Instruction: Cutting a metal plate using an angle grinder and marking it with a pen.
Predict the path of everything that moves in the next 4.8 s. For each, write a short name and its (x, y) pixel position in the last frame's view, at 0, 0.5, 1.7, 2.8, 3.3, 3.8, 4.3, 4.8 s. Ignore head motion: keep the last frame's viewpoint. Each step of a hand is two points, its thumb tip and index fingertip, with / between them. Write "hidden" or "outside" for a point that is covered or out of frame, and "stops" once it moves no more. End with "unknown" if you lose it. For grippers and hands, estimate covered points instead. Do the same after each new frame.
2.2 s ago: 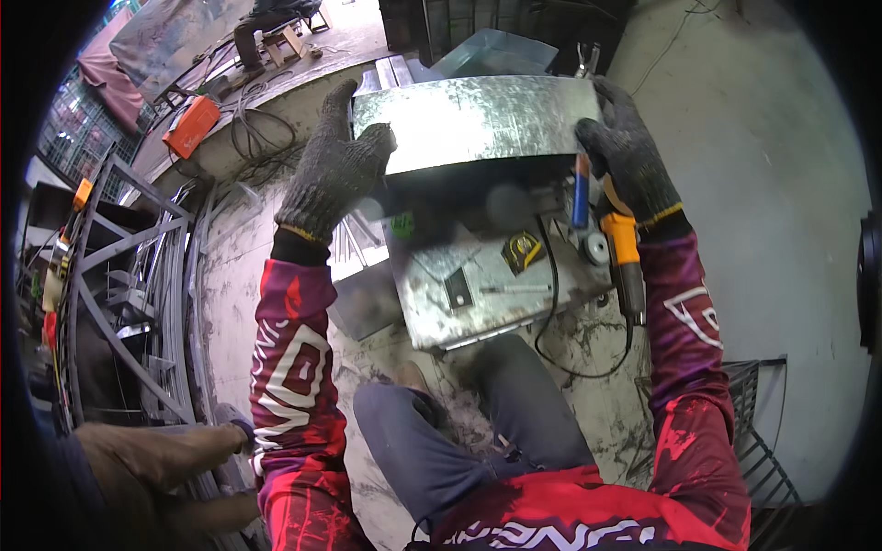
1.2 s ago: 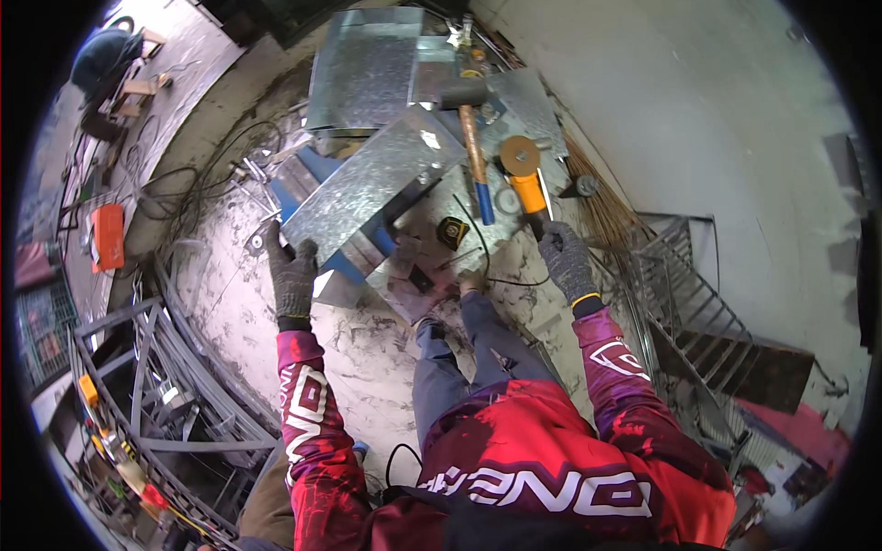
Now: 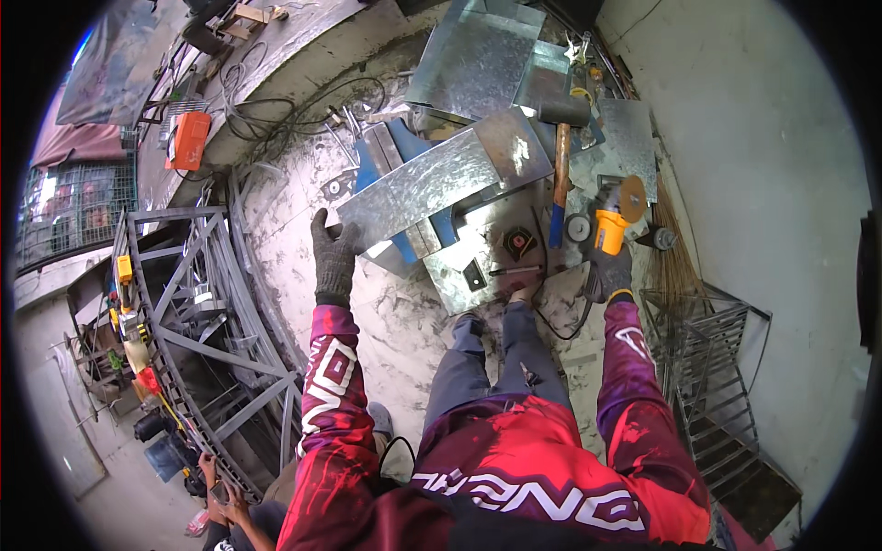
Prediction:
long galvanized metal plate: (441, 178) (438, 178) (438, 178) (473, 183) (476, 186) stops
yellow angle grinder: (611, 230) (668, 264) (651, 246) (582, 272) (559, 264) (548, 268) (541, 269) (541, 266)
left hand: (353, 223)/(323, 209) (580, 360)/(585, 289) (628, 336)/(629, 292) (432, 227)/(428, 194) (444, 229)/(437, 196) (452, 227)/(443, 195) (445, 224)/(441, 196) (446, 222)/(440, 198)
right hand: (591, 247)/(605, 243) (624, 293)/(644, 278) (674, 248)/(657, 223) (556, 281)/(582, 224) (530, 284)/(555, 220) (520, 286)/(541, 228) (514, 288)/(533, 228) (513, 287)/(533, 226)

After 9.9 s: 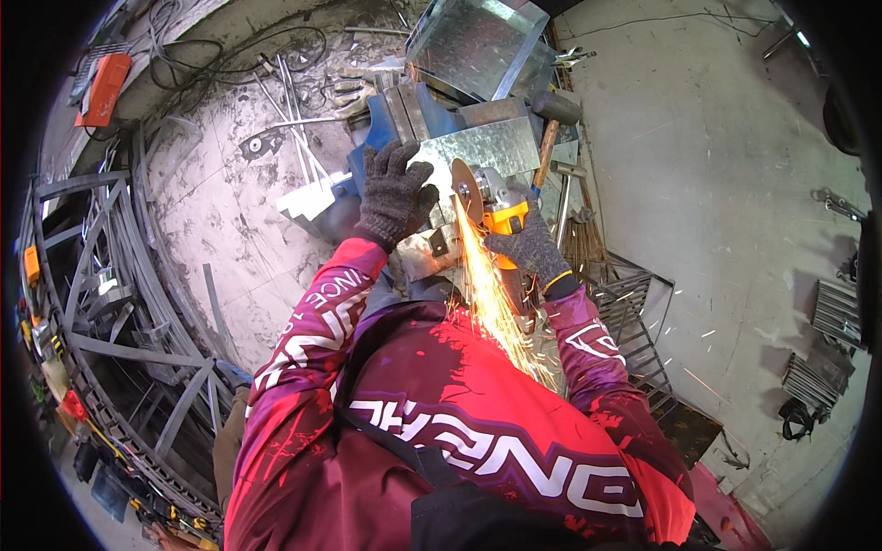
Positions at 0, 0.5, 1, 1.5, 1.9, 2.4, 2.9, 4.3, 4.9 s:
yellow angle grinder: (507, 220) (507, 219) (506, 215) (507, 214) (506, 213) (506, 209) (505, 208) stops

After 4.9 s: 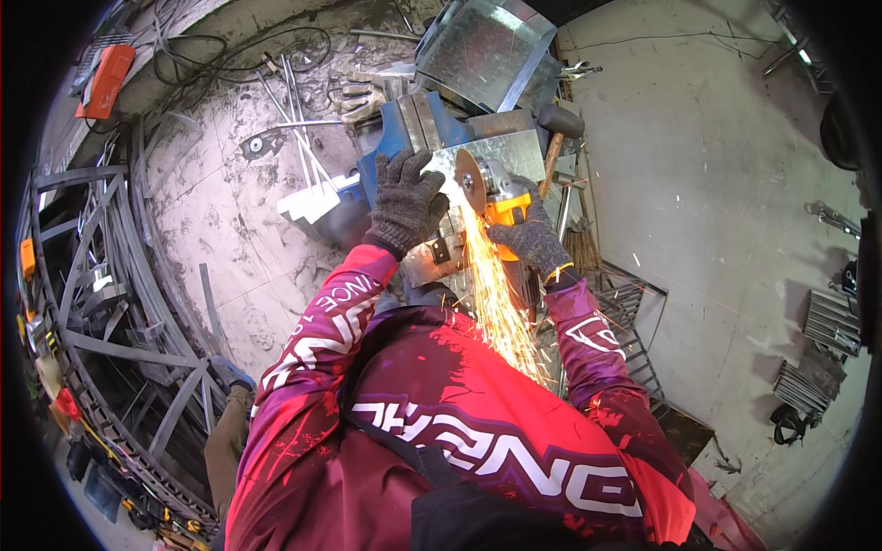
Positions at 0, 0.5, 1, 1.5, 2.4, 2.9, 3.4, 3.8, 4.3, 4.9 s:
long galvanized metal plate: (473, 157) (475, 156) (477, 155) (481, 155) (485, 154) (488, 153) (496, 152) stops
yellow angle grinder: (509, 211) (508, 207) (508, 206) (508, 204) (508, 202) (508, 201) (509, 201) (507, 200) (509, 200) (537, 244)
small square metal piece: hidden hidden hidden hidden hidden hidden hidden hidden (442, 183) (417, 218)
right hand: (489, 233)/(508, 180) (487, 229)/(507, 177) (488, 231)/(507, 179) (488, 227)/(508, 177) (487, 223)/(506, 174) (486, 222)/(509, 170) (487, 221)/(507, 171) (487, 219)/(509, 173) (488, 220)/(510, 173) (516, 257)/(547, 211)

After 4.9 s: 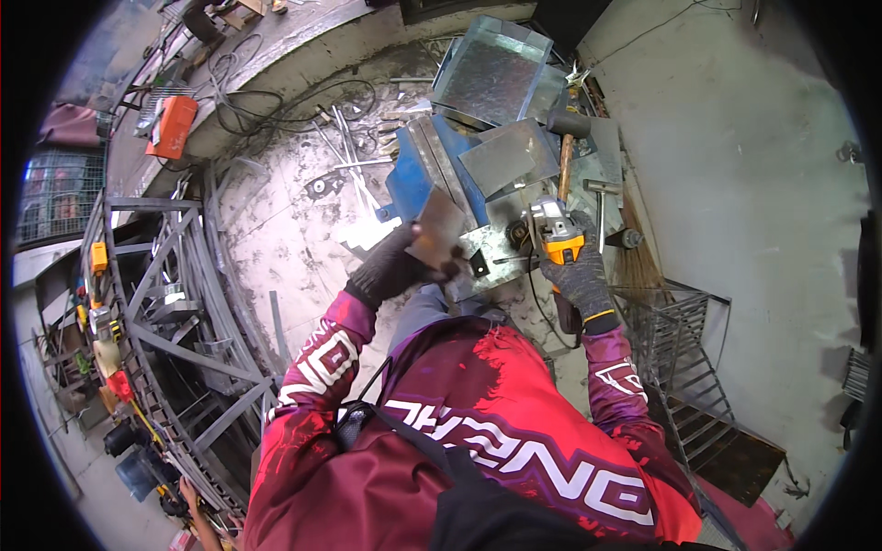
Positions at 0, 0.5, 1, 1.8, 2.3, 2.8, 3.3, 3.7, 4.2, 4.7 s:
yellow angle grinder: (562, 247) (511, 257) (512, 266) (527, 256) (507, 253) (517, 264) (519, 250) (512, 252) (513, 258) (532, 256)
small square metal piece: (437, 227) (441, 279) (439, 278) (413, 255) (429, 269) (392, 253) (415, 256) (426, 259) (418, 245) (392, 218)
left hand: (414, 225)/(447, 225) (416, 261)/(453, 262) (415, 256)/(452, 257) (372, 239)/(421, 236) (401, 248)/(433, 256) (337, 243)/(401, 230) (384, 243)/(413, 247) (399, 248)/(425, 253) (386, 231)/(418, 235) (342, 222)/(404, 197)
right hand: (541, 262)/(569, 213) (503, 277)/(520, 219) (507, 283)/(518, 227) (514, 276)/(537, 219) (499, 277)/(514, 215) (513, 290)/(522, 237) (501, 281)/(517, 211) (498, 284)/(505, 218) (495, 290)/(509, 223) (516, 277)/(533, 225)

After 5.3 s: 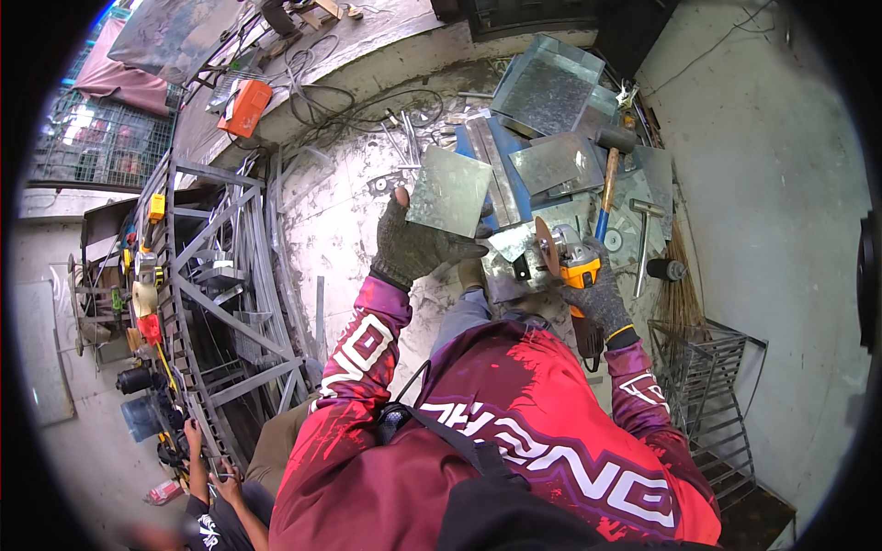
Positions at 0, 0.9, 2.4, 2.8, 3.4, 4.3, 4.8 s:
yellow angle grinder: (580, 271) (594, 265) (554, 252) (572, 251) (581, 261) (570, 254) (564, 246)
small square metal piece: (449, 191) (468, 212) (468, 241) (457, 202) (461, 225) (464, 198) (472, 206)
left hand: (393, 184)/(462, 176) (461, 221)/(464, 224) (464, 263)/(468, 248) (427, 199)/(439, 199) (453, 240)/(445, 229) (467, 213)/(472, 209) (469, 216)/(476, 216)
right hand: (560, 290)/(584, 240) (572, 282)/(597, 236) (546, 267)/(564, 214) (557, 266)/(585, 216) (563, 275)/(595, 230) (554, 270)/(586, 219) (549, 260)/(579, 212)

